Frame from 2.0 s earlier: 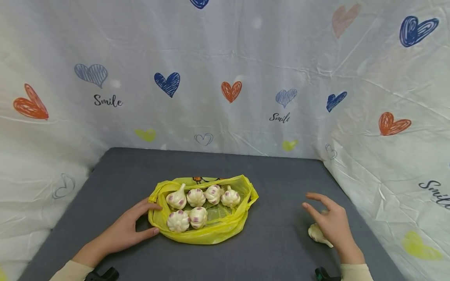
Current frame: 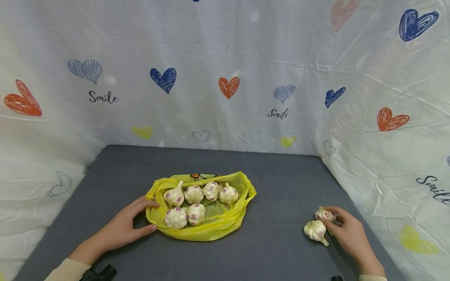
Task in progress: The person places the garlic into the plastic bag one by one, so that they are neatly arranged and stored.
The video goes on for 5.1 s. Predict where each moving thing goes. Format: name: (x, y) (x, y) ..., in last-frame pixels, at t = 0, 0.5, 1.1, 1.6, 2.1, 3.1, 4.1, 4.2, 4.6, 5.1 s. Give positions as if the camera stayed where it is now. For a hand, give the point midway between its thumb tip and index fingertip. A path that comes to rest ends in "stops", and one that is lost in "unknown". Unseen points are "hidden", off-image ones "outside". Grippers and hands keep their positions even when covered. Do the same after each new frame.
white garlic bulb with purple marks: (326, 216) (326, 212) (314, 202) (301, 195) (282, 191) (252, 187) (228, 189) (226, 189) (221, 192) (214, 196)
right hand: (320, 215) (320, 210) (309, 199) (297, 193) (279, 189) (248, 187) (224, 187) (221, 189) (216, 191) (209, 197)

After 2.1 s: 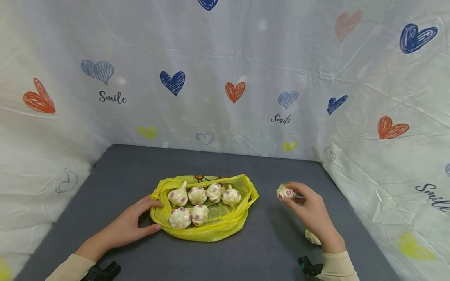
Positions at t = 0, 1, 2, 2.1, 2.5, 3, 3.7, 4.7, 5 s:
white garlic bulb with purple marks: (285, 194) (257, 189) (234, 189) (232, 189) (227, 192) (220, 197) (215, 203) (212, 208) (212, 209)
right hand: (282, 192) (251, 189) (228, 188) (226, 190) (220, 192) (214, 197) (208, 203) (205, 208) (205, 210)

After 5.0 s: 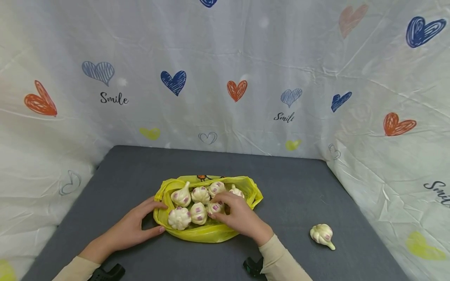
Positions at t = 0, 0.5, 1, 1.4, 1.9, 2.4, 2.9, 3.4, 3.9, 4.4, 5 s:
right hand: (208, 211) (209, 210) (210, 208) (210, 208) (210, 208) (209, 208) (209, 208) (208, 208) (211, 201) (223, 192) (235, 182)

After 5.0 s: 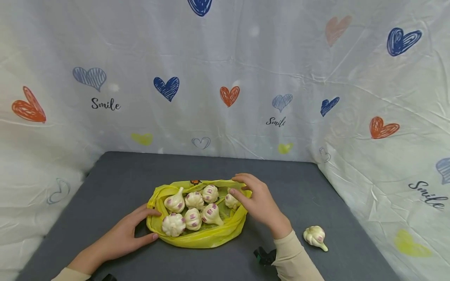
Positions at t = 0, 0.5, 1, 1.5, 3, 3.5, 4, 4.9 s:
right hand: (228, 186) (241, 185) (252, 188) (264, 192) (296, 213) (300, 220) (302, 227) (302, 232)

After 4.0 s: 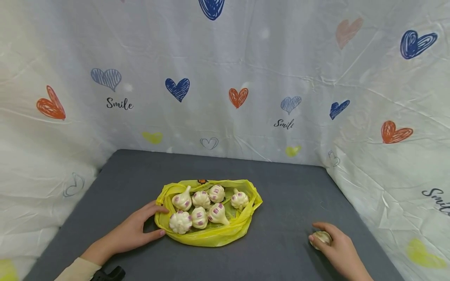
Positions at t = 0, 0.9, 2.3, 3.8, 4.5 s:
white garlic bulb with purple marks: (321, 240) (320, 242) (311, 226) (279, 202) (265, 192)
right hand: (308, 231) (309, 235) (300, 219) (270, 199) (255, 192)

